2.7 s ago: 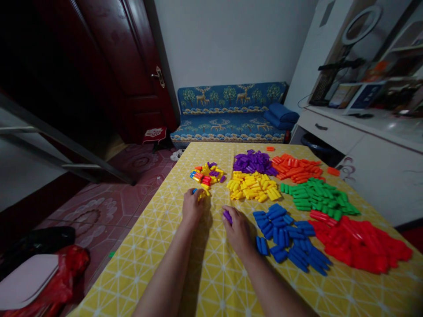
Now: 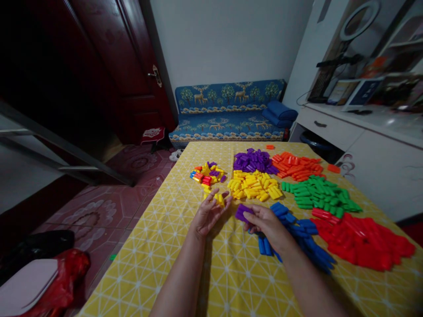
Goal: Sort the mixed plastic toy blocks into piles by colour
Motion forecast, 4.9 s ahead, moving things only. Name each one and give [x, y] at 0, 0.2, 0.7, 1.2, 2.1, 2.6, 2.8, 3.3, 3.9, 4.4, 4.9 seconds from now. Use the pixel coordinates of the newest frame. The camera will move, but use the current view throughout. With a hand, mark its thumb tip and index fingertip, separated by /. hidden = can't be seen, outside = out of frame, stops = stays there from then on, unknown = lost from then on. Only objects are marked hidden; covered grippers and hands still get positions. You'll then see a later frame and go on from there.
purple block: [243, 212] [247, 200] hidden hidden hidden hidden hidden hidden hidden hidden hidden
yellow block: [219, 199] [221, 199] [229, 206] [234, 213] hidden hidden hidden hidden hidden hidden hidden
left hand: [218, 200]/[219, 190] [217, 197]/[220, 187] [225, 201]/[225, 191] [232, 206]/[231, 199] [206, 195]/[209, 200] [210, 180]/[204, 171] [224, 176]/[218, 164] [226, 177]/[221, 170] [225, 188]/[217, 182] [196, 181]/[198, 173] [188, 199]/[190, 189]
right hand: [244, 212]/[240, 206] [245, 200]/[242, 197] [233, 198]/[232, 191] [230, 214]/[228, 205] [220, 207]/[221, 200] [218, 211]/[215, 207] [219, 211]/[215, 208] stops

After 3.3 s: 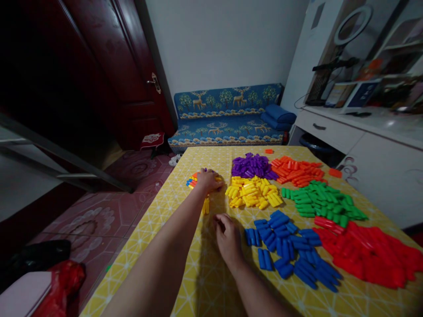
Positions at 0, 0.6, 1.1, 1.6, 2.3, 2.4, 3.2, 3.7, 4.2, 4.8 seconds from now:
blue block: hidden hidden hidden [182, 195] [223, 215] [226, 217] [227, 216] [230, 219] hidden hidden
green block: hidden hidden hidden [182, 203] [212, 214] [213, 215] [205, 209] [212, 211] [225, 222] [229, 228]
yellow block: hidden hidden hidden hidden [212, 226] [216, 225] [212, 215] [217, 217] [228, 232] [223, 240]
orange block: hidden hidden hidden hidden hidden [204, 222] [206, 226] [207, 228] [216, 240] hidden
left hand: [224, 184]/[219, 177] [222, 196]/[214, 189] [193, 189]/[195, 181] [184, 208]/[187, 198] [215, 218]/[216, 210] [216, 220]/[216, 211] [209, 213]/[208, 206] [211, 215]/[214, 204] [224, 227]/[228, 216] [226, 230]/[232, 232]
right hand: [217, 221]/[212, 219] [217, 222]/[212, 220] [216, 222]/[211, 221] [216, 222]/[211, 221] [222, 217]/[221, 215] [224, 217]/[224, 215] [228, 215]/[229, 208] [231, 220]/[227, 212] [260, 223]/[255, 218] [232, 233]/[225, 223]

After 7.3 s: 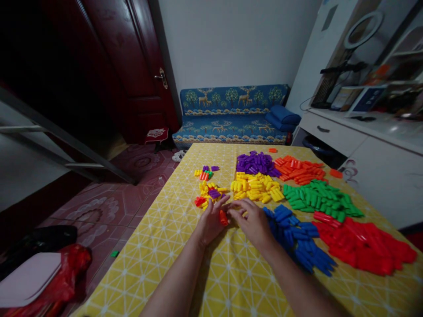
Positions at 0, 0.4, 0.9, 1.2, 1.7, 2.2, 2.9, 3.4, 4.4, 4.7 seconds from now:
purple block: [213, 194] [213, 194] [213, 194] [213, 194] [213, 194] hidden hidden [216, 200] [220, 201] [226, 200]
purple block: [223, 199] [223, 199] [223, 199] [223, 199] [223, 199] [223, 199] [224, 198] [225, 197] [235, 209] [237, 211]
left hand: [212, 198]/[231, 197] [216, 203]/[235, 201] [224, 208]/[237, 205] [225, 208]/[237, 205] [230, 212]/[237, 208] [221, 202]/[223, 195] [227, 198]/[227, 197] [228, 200]/[226, 199] [221, 201]/[219, 194] [227, 199]/[228, 196]
right hand: [234, 209]/[231, 201] [234, 224]/[224, 213] [287, 181]/[289, 173] [289, 192]/[281, 187] [257, 199]/[251, 193] [231, 216]/[227, 207] [231, 215]/[228, 206] [233, 212]/[233, 203] [235, 210]/[229, 207] [234, 211]/[231, 202]

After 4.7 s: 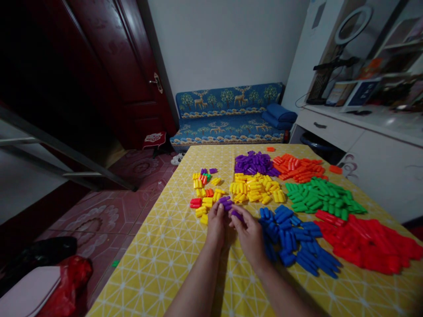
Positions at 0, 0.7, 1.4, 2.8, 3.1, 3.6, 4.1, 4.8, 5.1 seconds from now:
purple block: [225, 203] [233, 203] hidden [285, 179] stops
purple block: [213, 171] [213, 171] [213, 171] [214, 171] [216, 178] [230, 204] [239, 199] [248, 191] [248, 191]
purple block: [204, 171] [204, 171] [204, 171] hidden hidden [226, 213] [224, 211] [232, 205] [239, 204]
left hand: [226, 202]/[227, 198] [229, 201]/[232, 200] [230, 202]/[232, 202] [217, 174]/[216, 170] [215, 180]/[219, 179] [225, 197]/[231, 210] [219, 195]/[230, 203] [211, 194]/[227, 191] [220, 197]/[232, 195]
right hand: [233, 214]/[230, 204] [240, 187]/[238, 184] [254, 171]/[255, 171] [225, 210]/[220, 210] [224, 209]/[220, 210] [236, 208]/[236, 199] [239, 200]/[240, 196] [230, 206]/[228, 198] [234, 202]/[233, 200]

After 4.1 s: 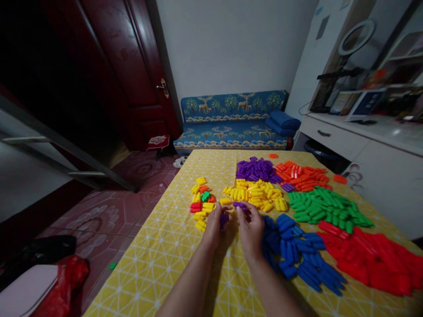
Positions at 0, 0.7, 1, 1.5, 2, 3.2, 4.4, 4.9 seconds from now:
purple block: [239, 206] [249, 198] [249, 198] [249, 198] [244, 199] hidden hidden hidden
purple block: [224, 217] [232, 212] [239, 211] [255, 203] hidden hidden hidden hidden
green block: [206, 196] [206, 196] [206, 196] [206, 196] [206, 196] [206, 196] [206, 196] [215, 203]
left hand: [220, 201]/[231, 209] [212, 200]/[228, 197] [221, 203]/[233, 201] [230, 209]/[236, 205] [234, 211]/[236, 207] [234, 212]/[236, 207] [217, 205]/[219, 206] [212, 205]/[217, 201]
right hand: [240, 207]/[240, 203] [230, 213]/[229, 204] [235, 208]/[233, 207] [252, 201]/[251, 198] [244, 199]/[242, 198] [238, 197]/[239, 192] [231, 212]/[231, 205] [230, 212]/[230, 207]

